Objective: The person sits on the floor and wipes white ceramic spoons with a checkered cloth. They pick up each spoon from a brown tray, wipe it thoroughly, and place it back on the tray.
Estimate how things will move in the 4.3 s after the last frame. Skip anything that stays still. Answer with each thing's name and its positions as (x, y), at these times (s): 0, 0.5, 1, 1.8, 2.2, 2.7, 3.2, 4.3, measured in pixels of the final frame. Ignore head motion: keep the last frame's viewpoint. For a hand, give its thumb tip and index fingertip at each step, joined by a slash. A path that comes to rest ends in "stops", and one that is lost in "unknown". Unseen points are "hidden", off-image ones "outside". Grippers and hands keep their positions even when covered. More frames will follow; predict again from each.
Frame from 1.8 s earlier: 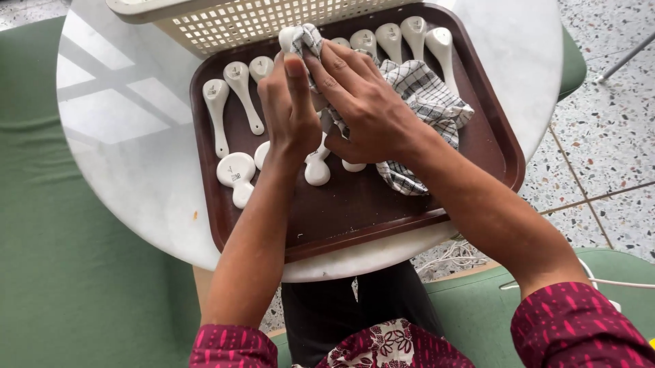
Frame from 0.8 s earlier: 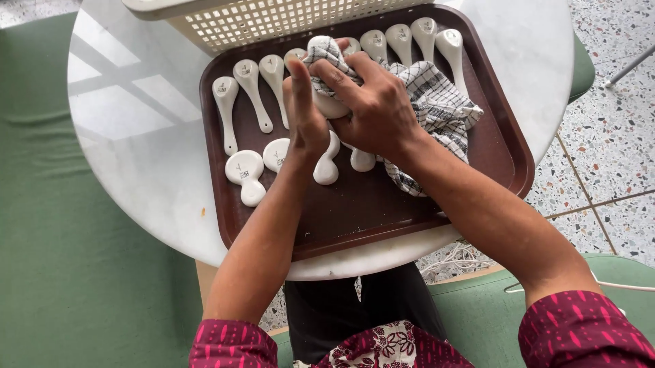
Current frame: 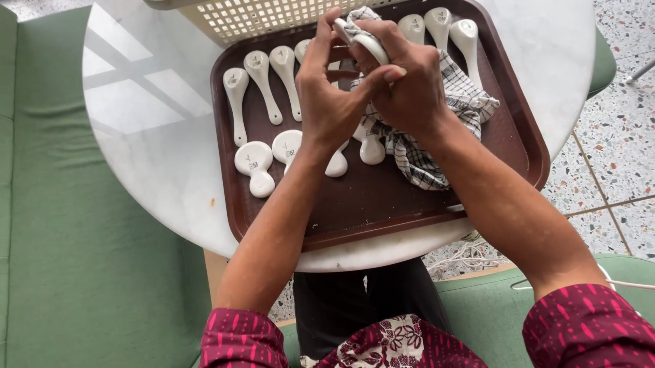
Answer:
checkered cloth: (442, 123) (407, 121) (411, 127) (417, 139) (396, 123) (404, 114) (390, 119) (404, 132)
white ceramic two-lobed spoon rest: (363, 43) (281, 53) (307, 58) (359, 45) (340, 34) (328, 31) (338, 42) (348, 39)
left hand: (400, 72)/(337, 2) (235, 46)/(315, 46) (267, 40)/(353, 41) (383, 61)/(335, 20) (372, 58)/(314, 13) (345, 31)/(339, 16) (360, 44)/(343, 35) (362, 46)/(357, 41)
right hand: (358, 46)/(361, 24) (414, 53)/(397, 25) unknown

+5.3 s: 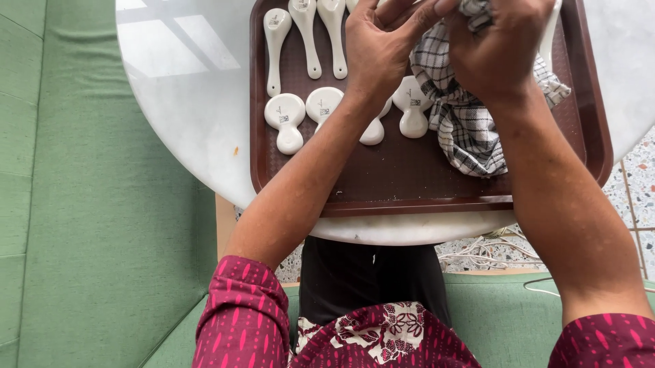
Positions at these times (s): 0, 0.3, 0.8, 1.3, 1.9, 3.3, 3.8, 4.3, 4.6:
checkered cloth: hidden hidden (463, 110) (470, 93) (463, 117) (458, 109) (459, 113) (460, 118) (460, 121)
white ceramic two-lobed spoon rest: hidden hidden (416, 1) (381, 12) (379, 21) (358, 15) (367, 17) (401, 11) outside
left hand: (447, 12)/outside (451, 8)/outside outside outside/(396, 2) outside/(394, 17) outside outside/(380, 5) outside/(402, 2) outside

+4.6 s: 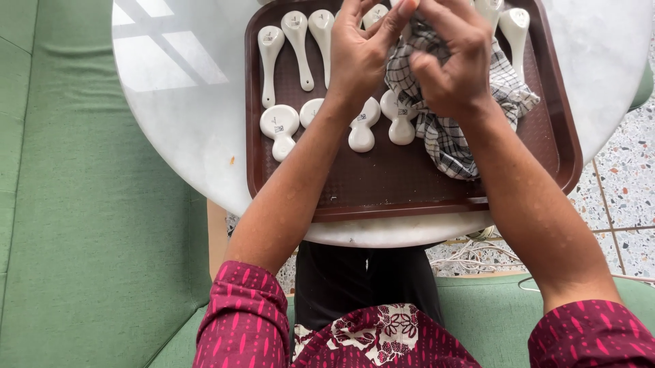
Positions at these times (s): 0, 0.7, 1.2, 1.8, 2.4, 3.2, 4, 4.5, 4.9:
white ceramic two-lobed spoon rest: (401, 6) (413, 14) (408, 16) (410, 18) (410, 15) (406, 12) (405, 10) (403, 11) (422, 21)
left hand: (409, 10)/outside (436, 31)/outside (438, 31)/outside (437, 31)/outside (438, 34)/outside (435, 32)/outside (438, 32)/outside (436, 30)/outside (418, 17)/(413, 12)
right hand: (421, 39)/(405, 10) (427, 12)/(430, 12) (427, 18)/(421, 5) (421, 20)/(411, 4) (424, 22)/outside (429, 11)/(427, 9) (430, 11)/(434, 14) (423, 10)/(438, 16) (413, 15)/outside

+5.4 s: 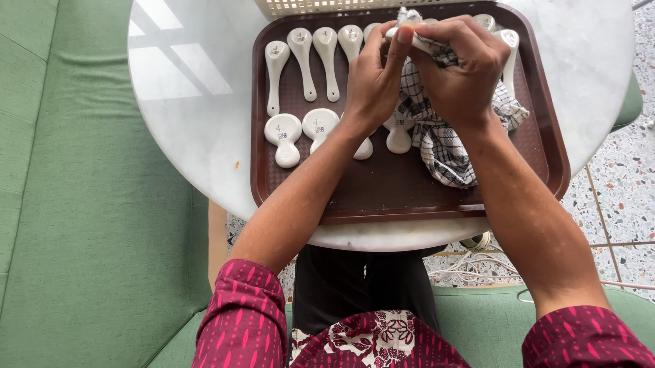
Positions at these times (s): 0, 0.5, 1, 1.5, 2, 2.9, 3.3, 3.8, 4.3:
checkered cloth: (440, 131) (442, 131) (440, 129) (438, 131) (435, 130) (436, 124) (435, 113) (439, 134) (467, 107)
white ceramic two-lobed spoon rest: (416, 40) (407, 41) (396, 36) (422, 47) (414, 40) (381, 38) (375, 49) (389, 67) (356, 45)
left hand: (405, 34)/(411, 30) (421, 44)/(406, 42) (420, 40)/(393, 18) (413, 38)/(413, 39) (385, 21)/(432, 57) (362, 16)/(380, 16) (350, 15)/(387, 37) (382, 24)/(391, 57) (328, 27)/(346, 50)
right hand: (404, 33)/(415, 28) (414, 44)/(401, 22) (403, 37)/(412, 29) (413, 44)/(410, 10) (401, 37)/(413, 19) (408, 53)/(445, 55) (452, 52)/(451, 42) (400, 34)/(403, 26) (362, 76)/(361, 41)

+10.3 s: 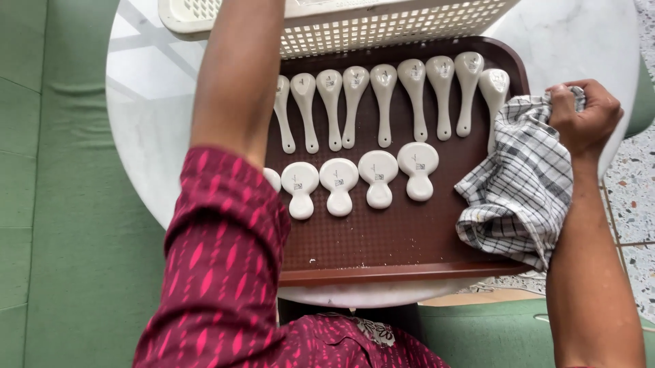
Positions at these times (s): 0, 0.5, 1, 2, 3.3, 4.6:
checkered cloth: (517, 182) (523, 161) (433, 176) (456, 161) (465, 168) (457, 171)
white ceramic two-lobed spoon rest: hidden hidden (350, 115) (321, 131) (356, 131) (351, 126)
right hand: (558, 84)/(558, 86) (589, 37)/(627, 38) (407, 72)/(415, 69) (353, 133)/(353, 131) (348, 137)/(353, 131) (351, 143)/(350, 106)

